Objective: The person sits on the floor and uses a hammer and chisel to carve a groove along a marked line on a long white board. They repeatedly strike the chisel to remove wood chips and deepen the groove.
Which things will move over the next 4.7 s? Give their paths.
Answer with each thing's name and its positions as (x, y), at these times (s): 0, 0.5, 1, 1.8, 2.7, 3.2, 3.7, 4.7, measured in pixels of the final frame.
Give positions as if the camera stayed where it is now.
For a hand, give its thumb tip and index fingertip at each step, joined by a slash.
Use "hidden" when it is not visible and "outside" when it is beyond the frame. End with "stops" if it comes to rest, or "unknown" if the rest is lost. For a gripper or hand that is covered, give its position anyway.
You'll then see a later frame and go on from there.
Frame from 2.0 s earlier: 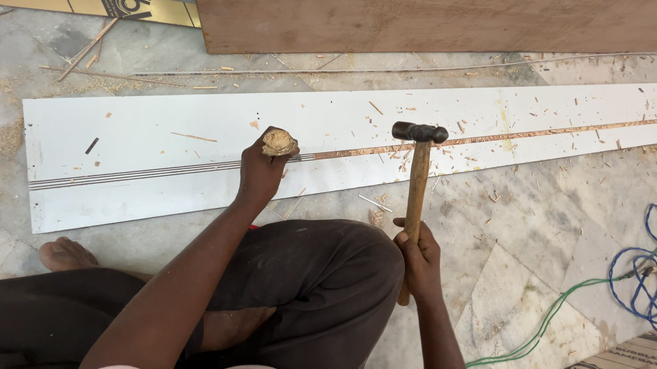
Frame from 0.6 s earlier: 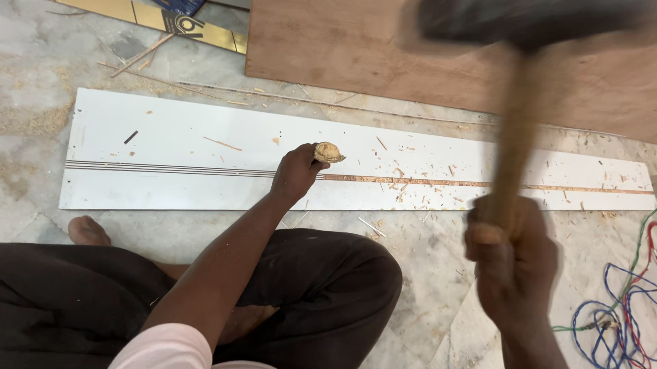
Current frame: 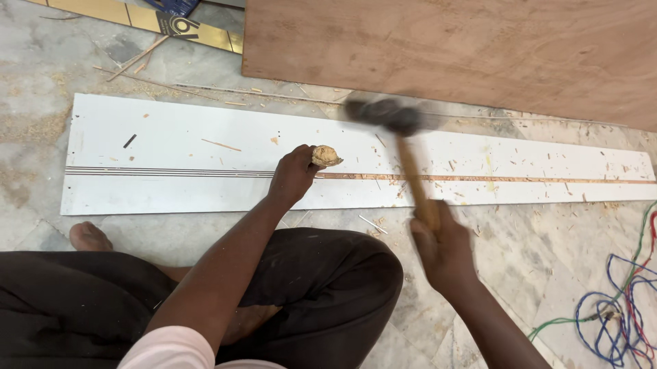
ball-peen hammer with wooden handle: (410, 169) (380, 181) (411, 233) (399, 232) (405, 219) (345, 194) (348, 189) (383, 181)
chisel with frayed wooden handle: (320, 160) (306, 163) (277, 161) (313, 169) (301, 163) (301, 173) (297, 173) (333, 167)
left hand: (318, 165)/(317, 156) (312, 167)/(306, 149) (290, 160)/(284, 158) (316, 164)/(316, 163) (313, 167)/(305, 168) (313, 173)/(308, 179) (310, 177)/(307, 179) (329, 172)/(330, 158)
right hand: (411, 218)/(420, 216) (400, 220)/(411, 222) (413, 260)/(404, 272) (401, 257)/(389, 270) (407, 249)/(397, 261) (372, 231)/(385, 222) (362, 213)/(385, 209) (402, 219)/(413, 216)

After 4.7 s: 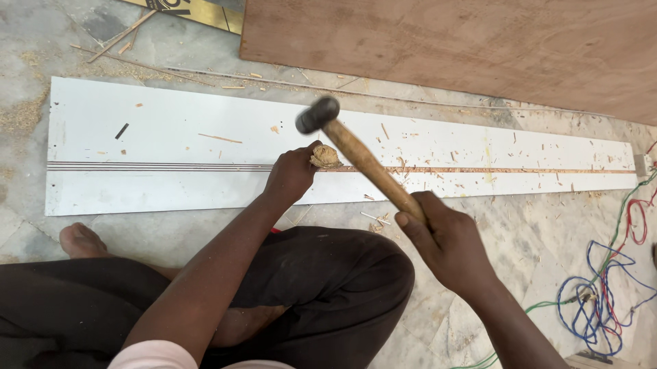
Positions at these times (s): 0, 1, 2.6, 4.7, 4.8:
ball-peen hammer with wooden handle: (377, 175) (416, 184) (308, 175) hidden (243, 189)
chisel with frayed wooden handle: (321, 160) (292, 152) (270, 173) (241, 158) (215, 143)
left hand: (317, 165)/(317, 150) (304, 154)/(299, 148) (305, 165)/(301, 161) (234, 171)/(229, 161) (221, 166)/(213, 157)
right hand: (399, 216)/(409, 211) (425, 223)/(422, 230) (339, 205)/(360, 194) (211, 195)/(210, 199) (226, 203)/(224, 206)

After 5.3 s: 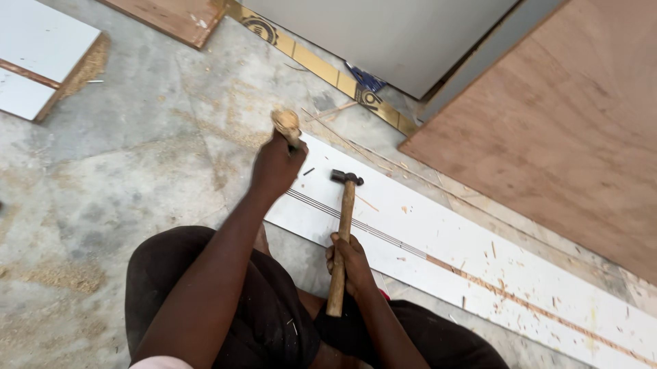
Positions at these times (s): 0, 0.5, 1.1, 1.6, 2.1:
ball-peen hammer with wooden handle: (345, 225) (368, 277) (436, 301) (525, 291) (507, 284)
chisel with frayed wooden handle: (291, 134) (309, 144) (413, 199) (412, 219) (410, 221)
left hand: (307, 145)/(294, 135) (336, 155)/(323, 154) (427, 219)/(421, 210) (426, 233)/(421, 226) (426, 233)/(417, 227)
right hand: (334, 236)/(333, 240) (362, 288)/(352, 290) (421, 317)/(414, 309) (480, 308)/(481, 303) (465, 301)/(468, 297)

